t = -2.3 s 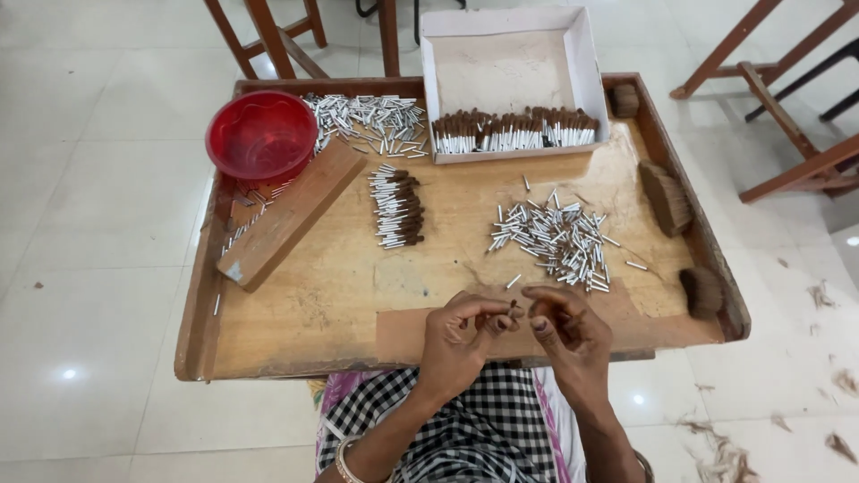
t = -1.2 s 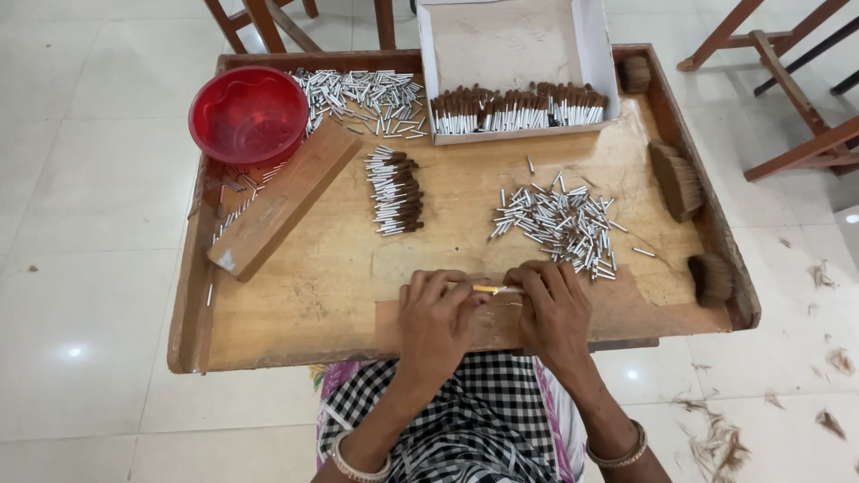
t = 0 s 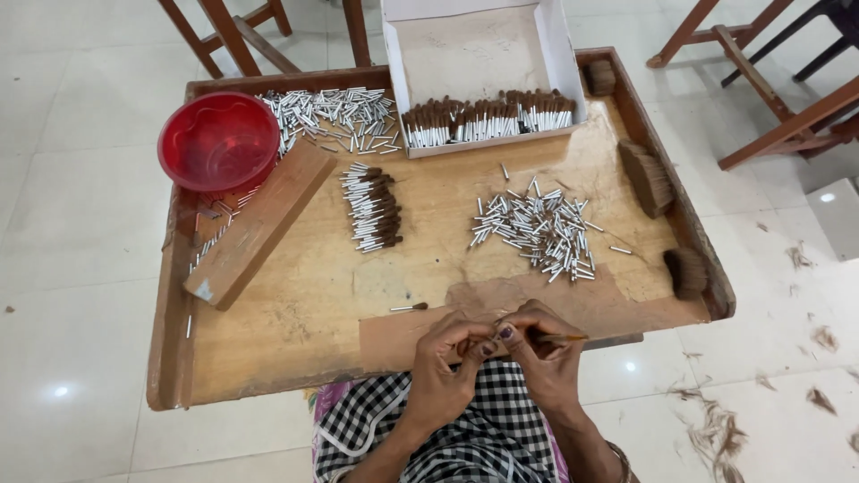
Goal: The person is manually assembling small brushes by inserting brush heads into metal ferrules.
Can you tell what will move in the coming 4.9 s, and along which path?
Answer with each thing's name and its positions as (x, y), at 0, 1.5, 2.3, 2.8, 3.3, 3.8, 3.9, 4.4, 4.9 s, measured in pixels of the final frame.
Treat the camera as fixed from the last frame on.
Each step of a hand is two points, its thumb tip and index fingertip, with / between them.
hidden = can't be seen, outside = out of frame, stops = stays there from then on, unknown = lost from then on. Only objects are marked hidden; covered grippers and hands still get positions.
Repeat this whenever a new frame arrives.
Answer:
thin yellow stick tool: (557, 337) (498, 276) (506, 306) (500, 305) (495, 303) (491, 302) (488, 320) (499, 322) (486, 295)
metal ferrule with brown bristles: (494, 335) (405, 314) stops
metal ferrule with brown bristles: hidden hidden (471, 295) (489, 315) (473, 315) hidden hidden hidden hidden
metal ferrule with brown bristles: hidden hidden hidden hidden hidden hidden hidden (464, 312) (486, 320)
left hand: (487, 345)/(494, 339) (489, 305)/(483, 285) (482, 299)/(479, 292) (483, 324)/(489, 314) (481, 327)/(487, 326) (450, 329)/(450, 311) (471, 329)/(479, 318) (472, 317)/(470, 314) (474, 331)/(482, 318)
right hand: (504, 328)/(501, 323) (512, 293)/(501, 278) (532, 315)/(521, 300) (496, 318)/(492, 303) (482, 329)/(483, 322) (506, 319)/(500, 304) (514, 322)/(500, 311) (527, 330)/(516, 320) (502, 328)/(497, 309)

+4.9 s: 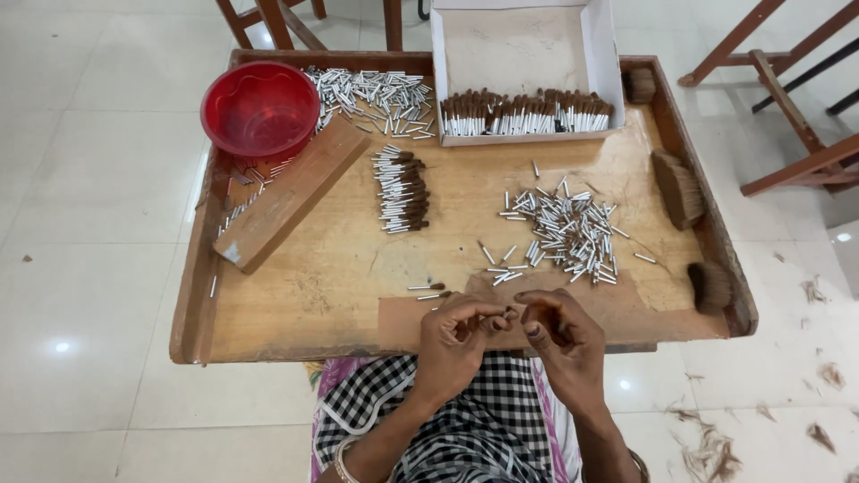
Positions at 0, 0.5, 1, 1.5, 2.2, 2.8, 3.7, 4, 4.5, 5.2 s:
thin yellow stick tool: (510, 289) (499, 265) (490, 244) (532, 269) (514, 308) (513, 313) (579, 344) (585, 316) (568, 309) (545, 299)
metal ferrule with brown bristles: (509, 313) (485, 306) (450, 306) hidden hidden hidden hidden hidden hidden hidden
metal ferrule with brown bristles: hidden hidden hidden (491, 282) (481, 291) (478, 299) (518, 321) (513, 315) (494, 312) (466, 322)
left hand: (495, 322)/(505, 311) (492, 317)/(498, 321) (436, 322)/(444, 314) (498, 294)/(501, 283) (496, 298)/(494, 294) (492, 305)/(489, 300) (509, 338)/(516, 321) (510, 334)/(515, 315) (497, 325)/(496, 323) (450, 327)/(456, 320)
right hand: (525, 322)/(522, 303) (527, 319)/(519, 296) (492, 264)/(506, 250) (541, 296)/(543, 273) (542, 319)/(530, 306) (546, 328)/(533, 311) (529, 319)/(527, 317) (533, 313)/(522, 305) (503, 330)/(505, 334) (531, 294)/(523, 279)

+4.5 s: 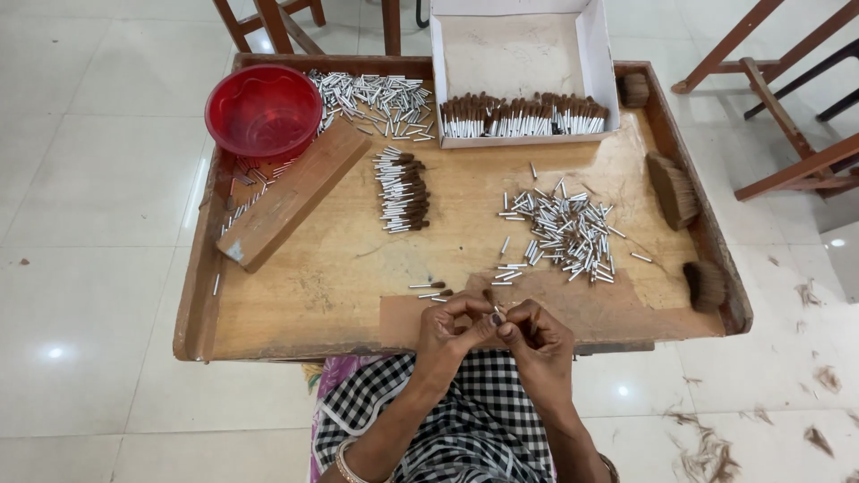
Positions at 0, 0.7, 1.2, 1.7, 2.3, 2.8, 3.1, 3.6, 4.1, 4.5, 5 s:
thin yellow stick tool: (566, 304) (544, 295) (534, 299) (509, 309) (570, 318) (514, 349) (500, 268) (492, 288) (512, 296) (547, 301) (519, 289)
metal ferrule with brown bristles: (494, 307) (466, 317) hidden hidden hidden hidden hidden hidden hidden hidden hidden
metal ferrule with brown bristles: hidden hidden (502, 308) (477, 300) (507, 317) (486, 323) (456, 315) hidden hidden hidden hidden
metal ferrule with brown bristles: hidden hidden hidden hidden hidden hidden hidden hidden (478, 281) (498, 294) (489, 299)
left hand: (497, 320)/(495, 318) (450, 322)/(456, 315) (490, 305)/(495, 305) (488, 303)/(487, 298) (501, 328)/(505, 322) (490, 325)/(494, 327) (438, 321)/(450, 301) (480, 294)/(494, 275) (488, 286)/(487, 285) (493, 305)/(499, 291) (497, 309)/(497, 313)
right hand: (502, 325)/(505, 329) (530, 289)/(522, 275) (516, 308)/(512, 294) (542, 324)/(529, 307) (516, 313)/(511, 312) (510, 344)/(504, 331) (528, 284)/(514, 269) (521, 287)/(511, 274) (539, 309)/(532, 298) (526, 306)/(523, 295) (531, 307)/(518, 291)

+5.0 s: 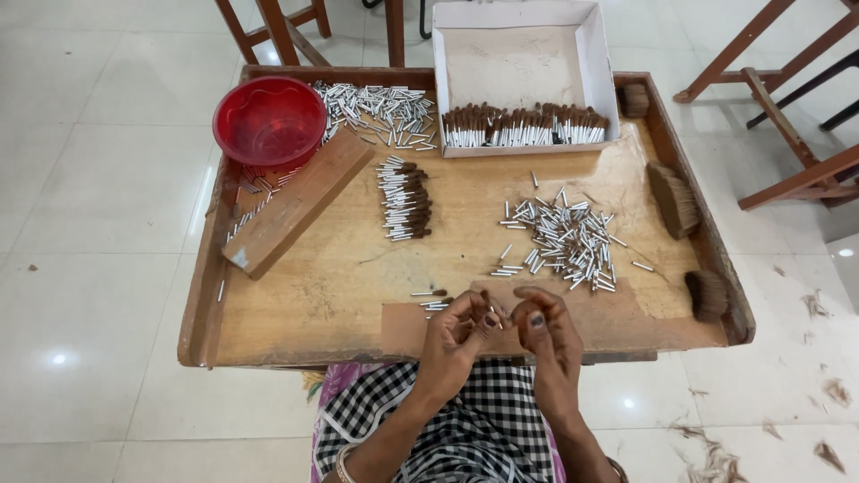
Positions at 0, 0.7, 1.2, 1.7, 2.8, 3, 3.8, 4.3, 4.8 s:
thin yellow stick tool: (521, 297) (488, 283) (508, 309) hidden (483, 280) (520, 283) hidden hidden (495, 249)
metal ferrule with brown bristles: hidden hidden (475, 296) (508, 313) hidden hidden hidden hidden hidden
metal ferrule with brown bristles: hidden hidden hidden hidden hidden (483, 291) (506, 311) (492, 314) (458, 326)
left hand: (499, 318)/(499, 322) (471, 315)/(478, 290) (487, 302)/(485, 297) (501, 325)/(507, 315) (466, 305)/(478, 286) (485, 297)/(491, 292) (490, 326)/(502, 313) (500, 323)/(498, 320) (438, 311)/(452, 289)
right hand: (532, 316)/(520, 300) (513, 289)/(507, 279) (538, 321)/(529, 308) (516, 316)/(513, 299) (512, 288)/(503, 276) (535, 303)/(532, 283) (517, 316)/(512, 298) (510, 321)/(505, 310) (519, 270)/(517, 260)

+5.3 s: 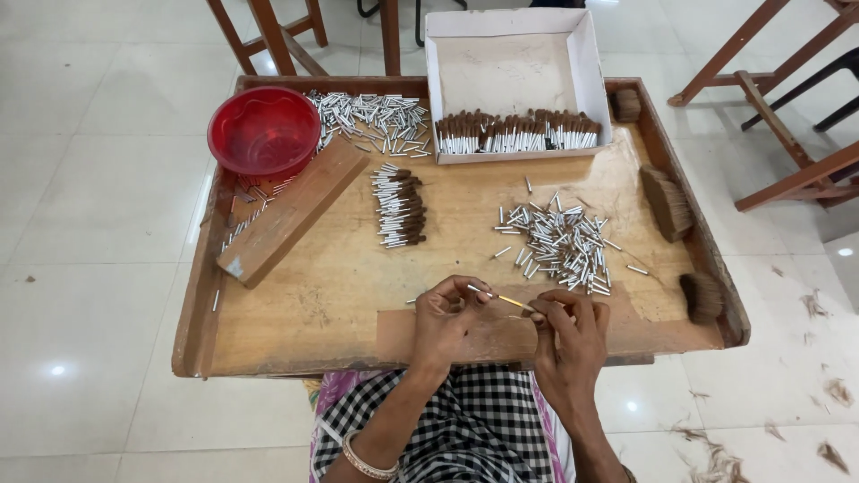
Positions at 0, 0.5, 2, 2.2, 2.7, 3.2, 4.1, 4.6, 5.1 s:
thin yellow stick tool: (517, 303) (507, 303) (484, 295) (512, 297) (499, 305) (550, 317) (500, 261) (528, 292) (506, 305)
metal ferrule with brown bristles: hidden hidden hidden (466, 284) (468, 292) (498, 310) hidden hidden hidden
left hand: (489, 295)/(488, 291) (476, 295)/(479, 288) (471, 308)/(479, 287) (474, 292)/(472, 290) (472, 294)/(473, 288) (492, 323)/(500, 316) (459, 305)/(465, 290) (493, 294)/(493, 289) (483, 295)/(486, 289)
right hand: (537, 313)/(531, 304) (519, 312)/(512, 309) (504, 298)/(491, 283) (534, 307)/(525, 298) (518, 314)/(510, 304) (508, 312)/(505, 306) (511, 282)/(512, 274) (534, 307)/(534, 293) (531, 317)/(522, 306)

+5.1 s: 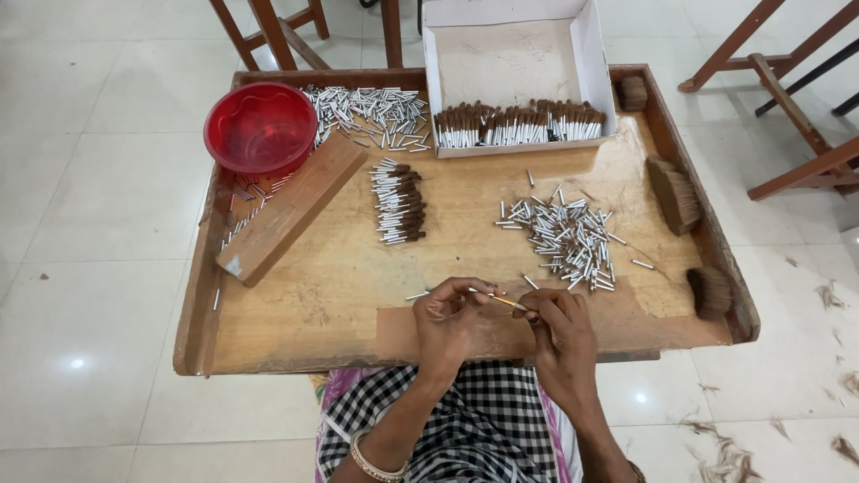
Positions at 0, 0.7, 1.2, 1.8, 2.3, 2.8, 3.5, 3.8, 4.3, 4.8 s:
thin yellow stick tool: (510, 303) (499, 288) (492, 278) (505, 310) hidden hidden (505, 296) (516, 311) (503, 322) hidden
metal ferrule with brown bristles: (481, 293) (486, 300) (450, 328) hidden hidden hidden hidden hidden hidden hidden
metal ferrule with brown bristles: hidden hidden hidden (467, 296) (487, 306) (477, 305) hidden hidden hidden hidden
metal ferrule with brown bristles: hidden hidden hidden hidden hidden hidden (491, 313) (471, 299) (473, 310) (502, 317)
left hand: (486, 293)/(490, 287) (492, 311)/(495, 310) (420, 306)/(429, 282) (475, 297)/(475, 296) (481, 315)/(485, 305) (485, 318)/(490, 316) (488, 316)/(476, 305) (481, 303)/(477, 297) (482, 312)/(479, 308) (492, 328)/(497, 319)
right hand: (536, 315)/(527, 304) (514, 313)/(508, 296) (515, 299)/(507, 282) (533, 320)/(524, 309) (516, 319)/(514, 308) (504, 314)/(497, 297) (501, 312)/(496, 305) (526, 320)/(524, 306) (525, 327)/(513, 323) (508, 321)/(504, 310)

